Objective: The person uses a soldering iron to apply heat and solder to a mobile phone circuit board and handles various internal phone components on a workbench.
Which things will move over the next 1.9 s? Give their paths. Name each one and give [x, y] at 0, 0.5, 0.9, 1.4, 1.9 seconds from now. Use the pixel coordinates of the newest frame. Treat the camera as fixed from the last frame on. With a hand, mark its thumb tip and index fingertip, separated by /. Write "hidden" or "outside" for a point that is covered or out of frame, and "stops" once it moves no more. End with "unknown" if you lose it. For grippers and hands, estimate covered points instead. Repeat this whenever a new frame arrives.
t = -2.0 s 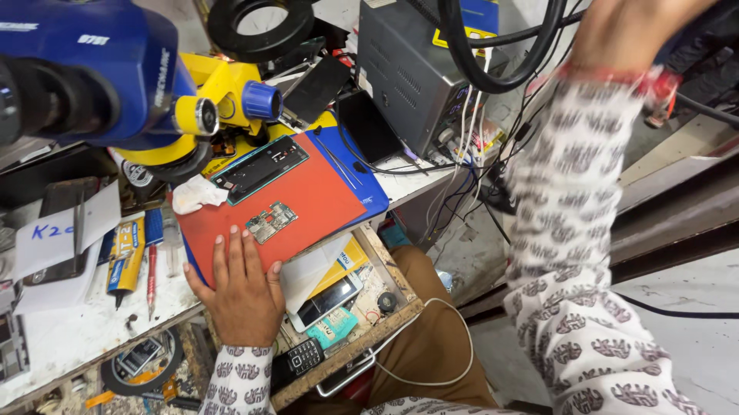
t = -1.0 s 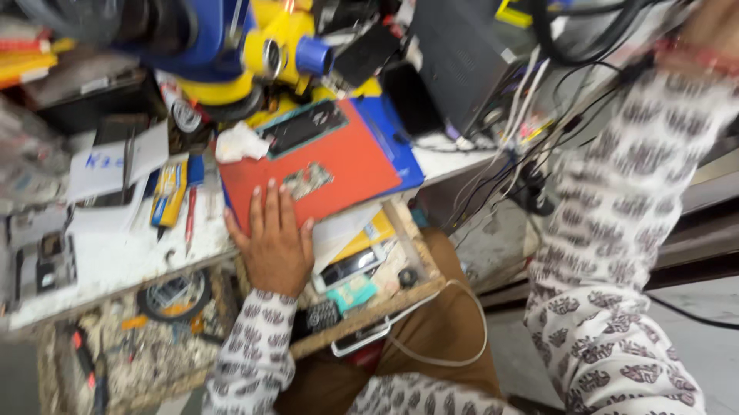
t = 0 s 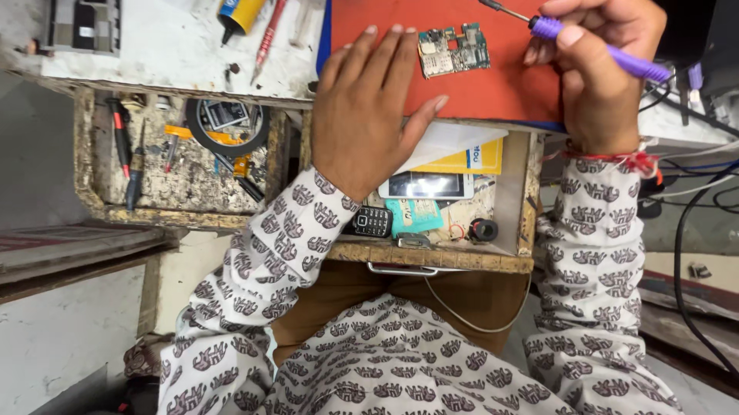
purple soldering iron: [589, 46] [661, 50] [582, 76] [611, 78] [623, 78]
phone circuit board: [453, 51] [451, 51] [450, 51] [487, 52] [494, 50]
right hand: [571, 28]/[559, 16] [612, 20]/[583, 47] [554, 75]/[552, 54] [590, 81]/[576, 53] [601, 96]/[592, 57]

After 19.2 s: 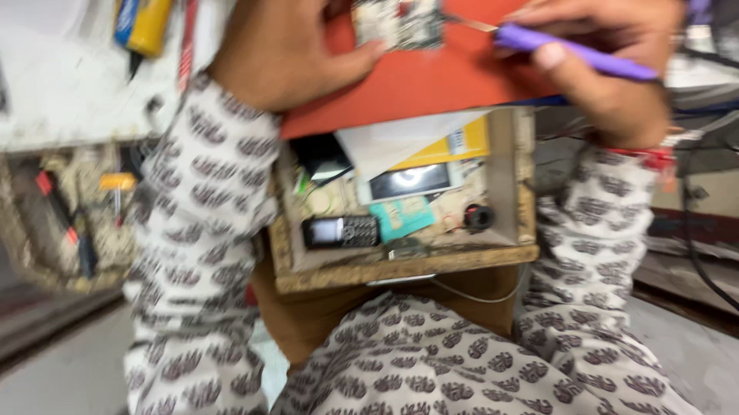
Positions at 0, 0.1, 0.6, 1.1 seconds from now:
purple soldering iron: [554, 47] [556, 52] [562, 59] [563, 72]
phone circuit board: [398, 22] [396, 19] [370, 45] [379, 47]
left hand: [374, 54]/[360, 11] [373, 56]/outside [368, 90]/outside [368, 102]/outside
right hand: [541, 51]/[522, 26] [539, 58]/[519, 31] [554, 68]/[519, 39] [535, 93]/[525, 58]

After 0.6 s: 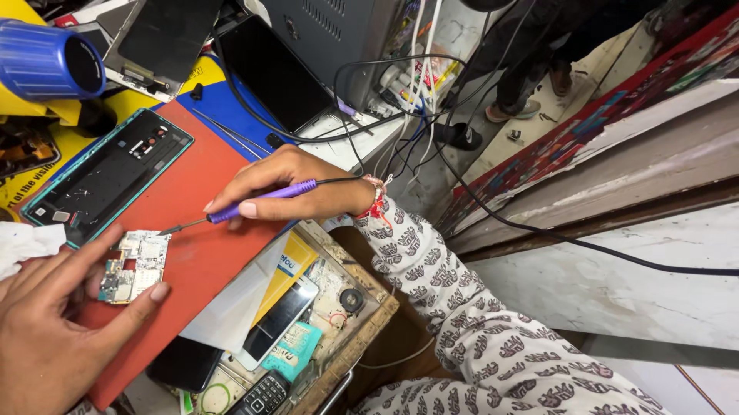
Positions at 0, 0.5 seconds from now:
right hand: [247, 215]/[216, 212] [256, 230]/[231, 217]

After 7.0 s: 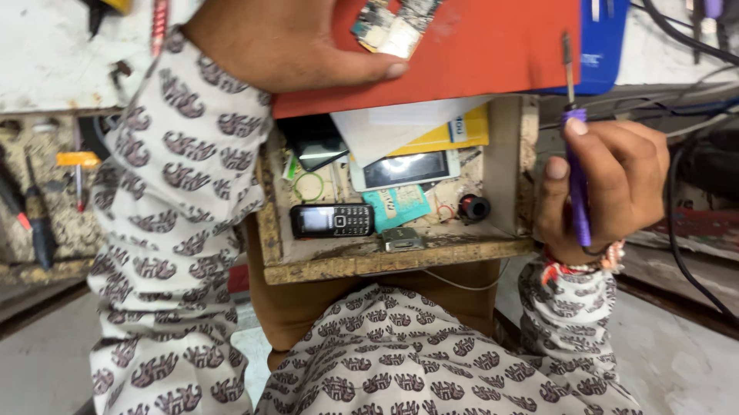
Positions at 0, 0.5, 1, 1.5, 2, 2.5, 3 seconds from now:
purple soldering iron: [575, 156] [531, 199] [590, 230] [695, 294] [686, 297] [679, 297] [685, 301]
right hand: [559, 152]/[579, 122] [514, 195]/[512, 170] [554, 219]/[578, 208] [605, 237]/[684, 285] [604, 231]/[683, 290] [602, 234]/[677, 290] [611, 236]/[685, 293]

